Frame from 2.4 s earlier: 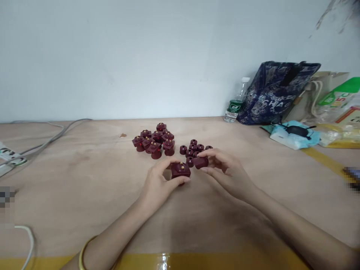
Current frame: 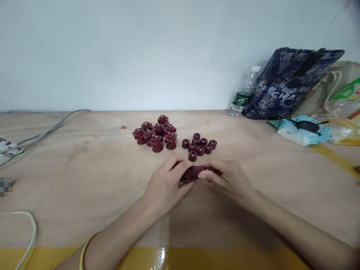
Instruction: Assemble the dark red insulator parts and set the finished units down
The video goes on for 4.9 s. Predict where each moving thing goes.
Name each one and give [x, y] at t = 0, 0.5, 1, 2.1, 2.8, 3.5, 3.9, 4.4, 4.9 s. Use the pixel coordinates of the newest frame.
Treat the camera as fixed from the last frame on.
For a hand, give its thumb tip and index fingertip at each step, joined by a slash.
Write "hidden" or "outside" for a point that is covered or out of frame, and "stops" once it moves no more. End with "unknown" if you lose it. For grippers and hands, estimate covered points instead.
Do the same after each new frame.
dark red insulator body: [186, 176] [186, 175] [209, 214] [214, 219] stops
dark red insulator cap: [199, 173] [200, 171] [217, 210] stops
dark red insulator body: [170, 140] [170, 140] [170, 140] [187, 166] [188, 168] [190, 169] [176, 192] [182, 211] [182, 211]
dark red insulator cap: [192, 156] [192, 156] [192, 156] [199, 162] [201, 165] [201, 166] [174, 185] [183, 204] [183, 204]
dark red insulator body: [157, 143] [157, 143] [157, 143] [157, 143] [157, 143] [157, 143] [157, 143] [159, 143] [189, 151]
dark red insulator cap: [200, 150] [200, 150] [200, 150] [200, 150] [200, 150] [200, 150] [200, 150] [204, 162] [204, 158]
left hand: [192, 179]/[194, 167] [194, 180]/[194, 167] [220, 255]/[210, 199] [194, 169]/[194, 158] [196, 172]/[195, 160] [198, 171]/[196, 160] [184, 204]/[186, 180] [166, 144]/[160, 136] [184, 161]/[187, 145]
right hand: [198, 173]/[197, 170] [199, 177]/[195, 152] [203, 160]/[194, 148] [205, 166]/[196, 155] [203, 170]/[197, 159] [204, 162]/[208, 171] [210, 153]/[202, 146] [203, 163]/[198, 159] [205, 161]/[200, 154]

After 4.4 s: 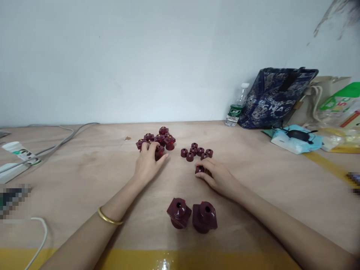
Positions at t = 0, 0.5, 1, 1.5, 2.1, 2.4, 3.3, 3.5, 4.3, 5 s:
dark red insulator body: [159, 152] [186, 159] [181, 161] [186, 166] [188, 166] [191, 179] [194, 201] stops
dark red insulator cap: [200, 170] [200, 166] [201, 159] [198, 166] [198, 164] [184, 174] [195, 192] stops
dark red insulator body: [151, 147] [151, 147] [151, 147] [151, 147] [151, 147] [151, 147] [176, 158] [182, 163] [182, 168] [172, 194]
dark red insulator cap: [204, 156] [204, 156] [204, 156] [204, 156] hidden hidden [202, 161] [199, 158] [194, 165] [171, 185]
dark red insulator cap: [190, 157] [190, 157] [190, 157] [190, 157] [190, 157] [190, 157] [190, 157] [190, 157] [190, 157] [198, 158]
left hand: [165, 154]/[160, 146] [181, 168]/[184, 153] [180, 167]/[183, 157] [183, 172]/[187, 161] [189, 177]/[190, 161] [191, 185]/[190, 172] [177, 162]/[173, 153] [184, 169]/[184, 158] [185, 174]/[190, 164] [144, 156]/[140, 147]
right hand: [199, 171]/[195, 167] [201, 169]/[196, 162] [203, 164]/[201, 154] [201, 163]/[203, 169] [198, 165]/[197, 160] [204, 161]/[202, 153] [206, 164]/[199, 158] [204, 164]/[197, 155] [197, 170]/[193, 160] [202, 162]/[194, 152]

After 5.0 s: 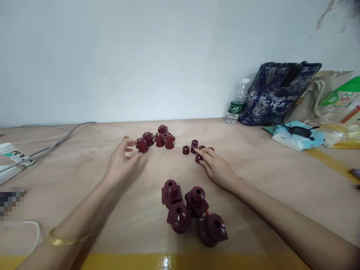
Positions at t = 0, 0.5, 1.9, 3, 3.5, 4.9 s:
dark red insulator body: [142, 145] [180, 161] [199, 181] [203, 186] stops
dark red insulator cap: [199, 157] [196, 158] [201, 175] [205, 178] stops
dark red insulator body: [169, 141] [169, 141] [169, 141] [175, 158] [179, 158] [183, 192]
dark red insulator cap: hidden hidden [209, 152] [187, 153] [189, 155] [183, 184]
dark red insulator body: [159, 140] [159, 140] [159, 140] [159, 140] [159, 140] [175, 155]
dark red insulator cap: [201, 149] [201, 149] [201, 149] hidden hidden [189, 152]
left hand: [143, 156]/[139, 146] [185, 168]/[184, 156] [192, 172]/[201, 176] [184, 164]/[183, 150] [188, 165]/[187, 152] [186, 161]/[184, 149]
right hand: [203, 162]/[194, 151] [201, 162]/[193, 152] [213, 149]/[212, 142] [191, 158]/[185, 149] [191, 154]/[190, 152] [194, 156]/[187, 148]

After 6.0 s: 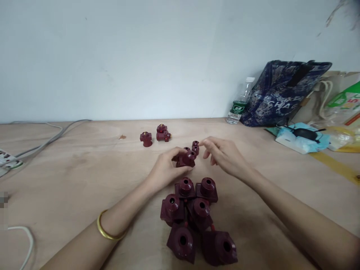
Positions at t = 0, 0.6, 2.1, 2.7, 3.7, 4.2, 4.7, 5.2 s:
dark red insulator body: [183, 160] [203, 193] stops
dark red insulator cap: [191, 157] [205, 184] stops
dark red insulator body: [164, 137] [164, 137] [179, 162] [177, 159] [189, 179] stops
dark red insulator cap: [195, 150] [195, 150] [191, 159] [184, 154] [190, 171] stops
dark red insulator body: [146, 139] [146, 139] [146, 139] [146, 139] [156, 144] [176, 154] [177, 155] [171, 171]
dark red insulator cap: [186, 150] [186, 150] [186, 150] hidden [192, 149] [188, 150] [188, 151] [170, 163]
left hand: [193, 170]/[192, 156] [194, 161]/[206, 186] [189, 170]/[189, 156] [188, 167]/[182, 156] [165, 145]/[159, 138] [187, 159]/[185, 147] [186, 160]/[185, 150] [171, 176]/[173, 166]
right hand: [202, 141]/[203, 152] [198, 154]/[193, 146] [191, 162]/[190, 158] [198, 148]/[198, 158] [195, 154]/[190, 146] [189, 155]/[188, 148] [190, 153]/[188, 140] [203, 145]/[200, 134]

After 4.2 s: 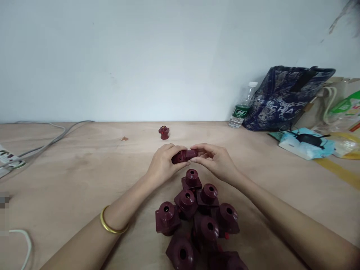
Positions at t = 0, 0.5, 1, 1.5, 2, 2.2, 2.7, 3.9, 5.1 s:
dark red insulator cap: [192, 175] [192, 175] [192, 175] [192, 175] [192, 175] [192, 175] [192, 175] [192, 175] [191, 166]
dark red insulator body: [179, 157] [180, 158] [174, 175] [169, 192] stops
dark red insulator cap: [191, 154] [192, 155] [174, 166] [169, 185] stops
dark red insulator body: [164, 132] [164, 132] [164, 132] [163, 132] [175, 156] [176, 158] [178, 160] [152, 139] [152, 139]
dark red insulator cap: [198, 148] [198, 148] [198, 148] [199, 153] [192, 151] [188, 155] [191, 158] [180, 165] [180, 165]
left hand: [189, 163]/[188, 150] [189, 163]/[188, 153] [174, 179]/[176, 169] [167, 132]/[161, 127] [183, 164]/[179, 151] [186, 166]/[184, 151] [187, 167]/[188, 153] [168, 148]/[180, 155] [175, 152]/[175, 150]
right hand: [192, 159]/[191, 151] [193, 156]/[191, 143] [206, 148]/[203, 137] [201, 156]/[193, 150] [196, 155]/[191, 146] [192, 160]/[187, 151] [190, 154]/[197, 167] [191, 153]/[189, 157] [189, 171]/[188, 169]

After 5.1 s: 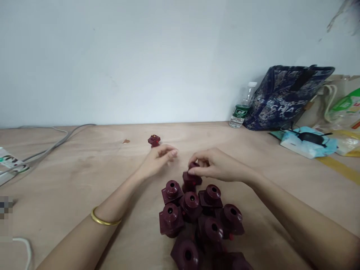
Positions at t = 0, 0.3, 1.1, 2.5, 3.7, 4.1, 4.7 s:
dark red insulator body: [191, 206] [191, 206] [191, 206] [196, 173] hidden hidden hidden
dark red insulator cap: [192, 200] [192, 200] [192, 200] [199, 159] hidden hidden [204, 173]
dark red insulator body: [210, 200] [210, 200] [198, 174] [172, 149] stops
dark red insulator cap: [213, 192] [213, 192] [206, 163] hidden hidden hidden [204, 162]
dark red insulator body: [192, 178] [181, 164] [163, 146] stops
dark red insulator cap: [193, 167] [193, 160] hidden hidden hidden hidden [213, 164]
dark red insulator body: [172, 194] [172, 194] [172, 194] [172, 194] [173, 191] [185, 169] [166, 161]
dark red insulator cap: [172, 187] [172, 187] [172, 187] [172, 187] [177, 180] [200, 163] [216, 174]
left hand: [177, 154]/[177, 151] [190, 169]/[189, 160] [189, 163]/[189, 161] [194, 173]/[193, 162] [177, 155]/[173, 163] [191, 172]/[190, 165] [170, 165]/[164, 153]
right hand: [192, 172]/[190, 171] [192, 159]/[191, 158] [205, 170]/[203, 168] [201, 157]/[197, 157] [179, 188]/[173, 178] [196, 163]/[194, 162] [225, 203]/[214, 180]

